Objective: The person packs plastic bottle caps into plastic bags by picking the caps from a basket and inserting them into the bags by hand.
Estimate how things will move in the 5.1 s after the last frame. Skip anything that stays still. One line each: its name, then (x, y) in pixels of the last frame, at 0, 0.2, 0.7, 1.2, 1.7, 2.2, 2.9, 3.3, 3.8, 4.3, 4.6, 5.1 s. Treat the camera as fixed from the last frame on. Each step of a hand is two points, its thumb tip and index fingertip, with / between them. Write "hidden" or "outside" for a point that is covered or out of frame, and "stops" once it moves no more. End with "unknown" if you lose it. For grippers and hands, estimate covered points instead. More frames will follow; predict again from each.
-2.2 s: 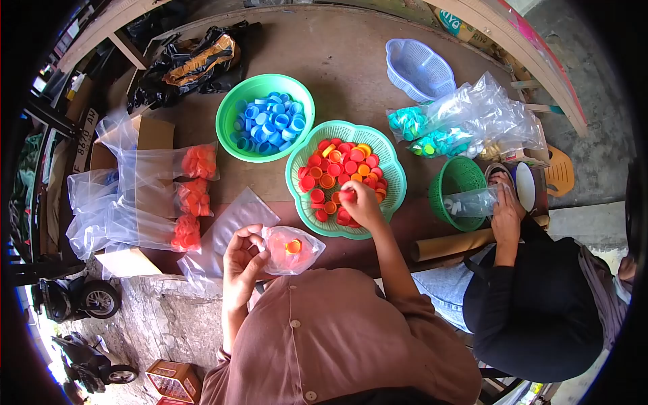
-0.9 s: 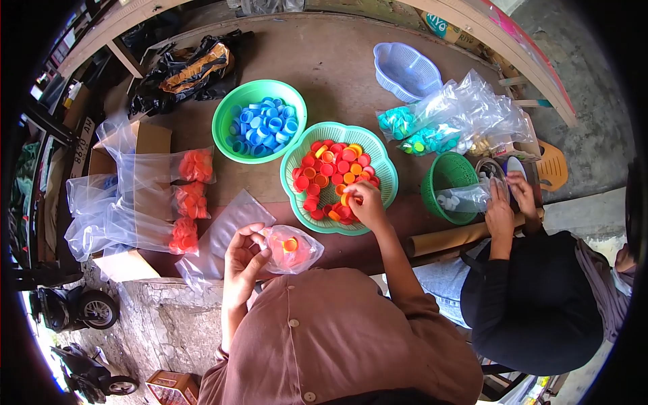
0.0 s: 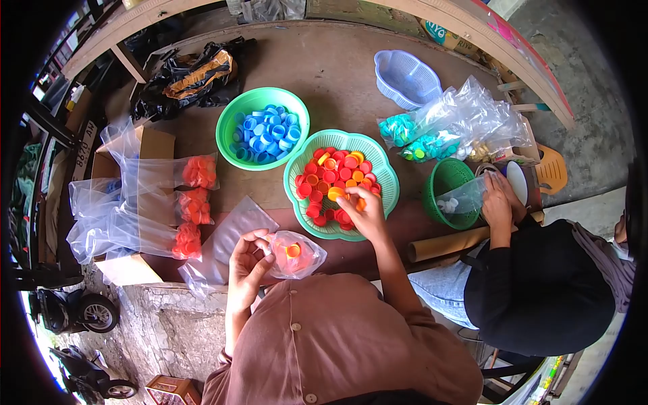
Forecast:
clear plastic bag of orange caps: (295, 255) (295, 254) (290, 249) (287, 247) (291, 247) (291, 248) (292, 248) (292, 248) (278, 254) (277, 249) (290, 252) (293, 249)
handful of orange and yellow caps: (344, 197) (323, 233) (292, 244) hidden hidden hidden hidden hidden hidden hidden hidden hidden
handful of orange and yellow caps: hidden hidden hidden (316, 176) (330, 189) (328, 193) (351, 192) (338, 193) (298, 250) (282, 250) hidden hidden
left hand: (273, 259)/(265, 231) (277, 257)/(270, 230) (272, 253)/(262, 227) (268, 254)/(259, 226) (271, 251)/(261, 225) (273, 253)/(263, 225) (273, 254)/(264, 226) (274, 254)/(263, 225) (276, 256)/(265, 228) (251, 248)/(239, 226) (270, 256)/(261, 230) (275, 252)/(266, 227)
right hand: (335, 205)/(340, 202) (319, 239)/(318, 230) (309, 223)/(305, 212) (316, 182)/(318, 180) (328, 190)/(328, 184) (330, 189)/(329, 190) (343, 192)/(349, 191) (342, 193)/(342, 196) (277, 258)/(285, 245) (356, 194)/(360, 191) (359, 202)/(364, 203) (359, 195)/(365, 200)

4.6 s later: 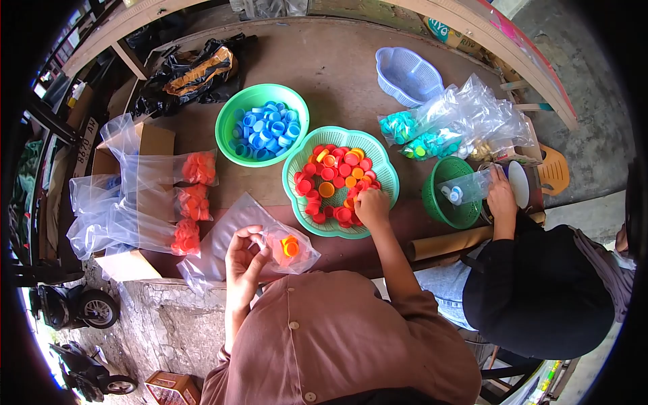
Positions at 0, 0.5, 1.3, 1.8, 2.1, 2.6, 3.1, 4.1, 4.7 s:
handful of orange and yellow caps: hidden hidden (369, 197) (367, 197) (399, 185) (393, 193) (372, 194) (284, 245) (284, 254)
right hand: (359, 200)/(363, 201) (359, 193)/(364, 198) (367, 190)/(375, 192) (365, 200)/(374, 194) (405, 180)/(394, 172) (397, 169)/(395, 183) (379, 189)/(381, 189) (298, 240)/(299, 234) (288, 277)/(286, 234)

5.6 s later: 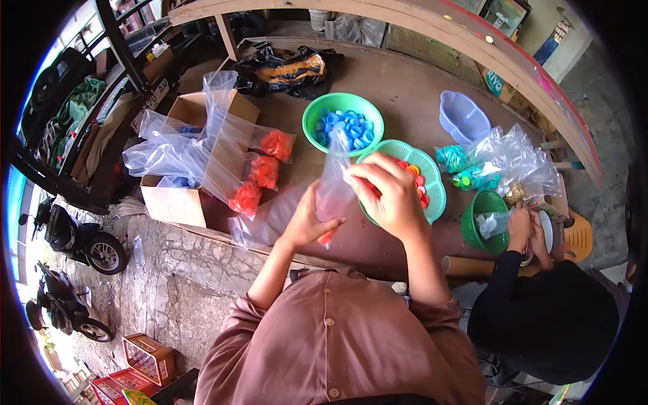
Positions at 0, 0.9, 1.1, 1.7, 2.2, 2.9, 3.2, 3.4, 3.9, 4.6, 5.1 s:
clear plastic bag of orange caps: (331, 194) (277, 88) (271, 105) (265, 118) stops
clear plastic bag: (269, 220) (269, 220) (269, 220) (269, 220) (284, 214) (335, 236) (349, 231) (353, 238) (357, 230) (360, 231) (364, 238)
left hand: (342, 222)/(319, 179) (262, 74)/(270, 72) (253, 95)/(255, 92) (264, 179)/(254, 163) (245, 236)/(216, 222) (349, 276)/(342, 256) (346, 265)/(346, 257) (340, 245)/(346, 250) (340, 209)/(350, 207) (341, 213)/(356, 211) (352, 233)/(365, 234)
right hand: (352, 177)/(353, 172) (403, 224)/(407, 214) (394, 223)/(397, 214) (401, 231)/(401, 224) (389, 255)/(389, 248) (342, 271)/(347, 260) (356, 261)/(357, 257) (376, 240)/(375, 236) (373, 224)/(364, 217) (380, 223)/(366, 219) (390, 210)/(372, 199)

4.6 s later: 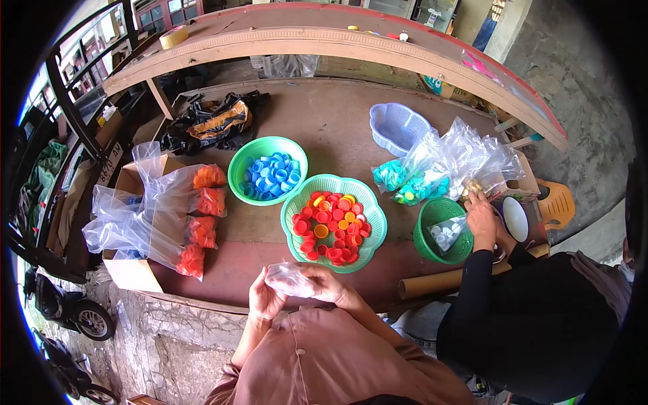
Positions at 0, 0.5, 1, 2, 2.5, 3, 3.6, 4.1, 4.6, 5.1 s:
clear plastic bag: (292, 279) (299, 285) (275, 271) (289, 249) (282, 252) (278, 245) (268, 262) (302, 293) (298, 288) (282, 274)
left hand: (264, 267)/(278, 262) (281, 284)/(297, 282) (269, 271)/(285, 261) (270, 254)/(264, 243) (263, 251)/(263, 236) (280, 259)/(274, 240) (311, 286)/(304, 245) (305, 306)/(308, 262) (301, 311)/(308, 259) (285, 298)/(281, 250)
right hand: (305, 270)/(290, 268) (313, 255)/(293, 247) (292, 276)/(293, 253) (305, 255)/(305, 235) (306, 252)/(302, 242) (294, 265)/(290, 247) (297, 263)/(295, 255) (302, 287)/(301, 282) (299, 289)/(295, 281) (356, 216)/(357, 217)

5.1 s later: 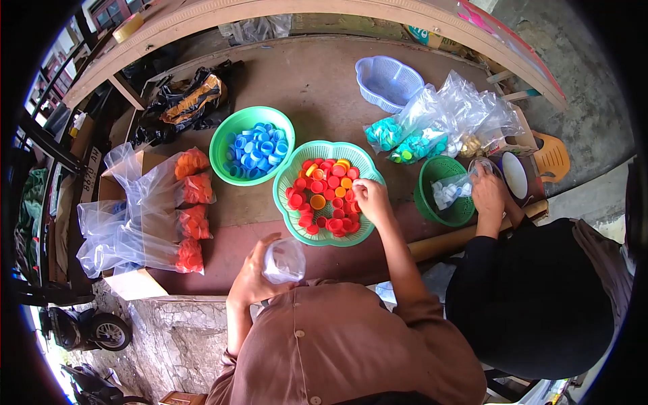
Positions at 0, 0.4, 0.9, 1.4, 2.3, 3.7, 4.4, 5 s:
clear plastic bag: (285, 261) (276, 250) (277, 241) (274, 250) (260, 253) (266, 244) (269, 248) (274, 245)
orange bottle cap: hidden hidden (323, 199) (269, 248) (254, 245) (260, 237) hidden hidden
orange bottle cap: hidden hidden hidden hidden (323, 206) (298, 221) (262, 245) hidden
orange bottle cap: hidden hidden hidden hidden hidden (332, 169) (345, 185) (267, 242)
left hand: (292, 286)/(280, 237) (286, 269)/(267, 224) (287, 262)/(265, 217) (289, 264)/(258, 229) (275, 261)/(242, 232) (281, 255)/(250, 223) (283, 262)/(253, 228) (288, 259)/(259, 224)
right hand: (354, 185)/(355, 185) (350, 187)/(356, 187) (327, 210)/(332, 196) (305, 233)/(303, 219) (320, 211)/(321, 206) (304, 225)/(308, 208) (344, 188)/(348, 176) (320, 204)/(323, 188)

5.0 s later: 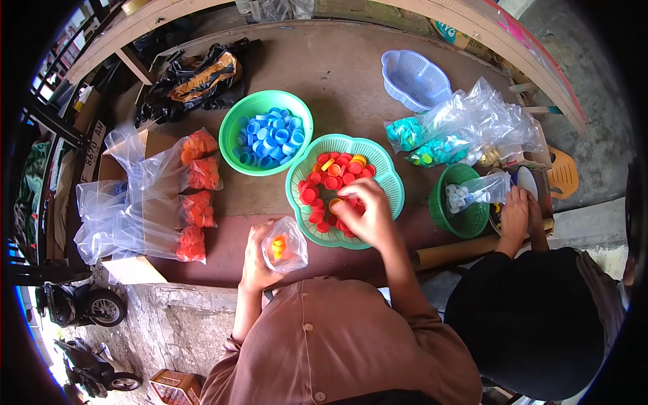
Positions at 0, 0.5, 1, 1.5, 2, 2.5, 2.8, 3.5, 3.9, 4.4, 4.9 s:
clear plastic bag: (285, 246) (283, 248) (268, 247) (266, 248) (268, 246) (284, 239) (284, 241) stops
orange bottle cap: hidden (348, 199) (265, 251) hidden hidden hidden hidden hidden hidden hidden hidden
yellow bottle cap: hidden (358, 160) (358, 160) (358, 159) (335, 171) (330, 201) (279, 248) hidden hidden hidden hidden
yellow bottle cap: hidden hidden hidden hidden hidden (363, 174) (363, 174) (358, 166) (335, 195) (287, 256) hidden
left hand: (298, 261)/(271, 224) (294, 263)/(267, 229) (284, 258)/(251, 227) (282, 261)/(249, 228) (283, 259)/(253, 226) (296, 253)/(271, 216) (297, 256)/(273, 221) (295, 256)/(271, 220) stops
right hand: (338, 207)/(343, 191) (353, 206)/(358, 204) (346, 194)/(345, 189) (351, 177)/(358, 166) (335, 173)/(339, 165) (329, 208)/(335, 201) (314, 211)/(319, 199) (354, 174)/(359, 162) (314, 168)/(320, 170) (319, 224)/(317, 217) (337, 200)/(337, 202)

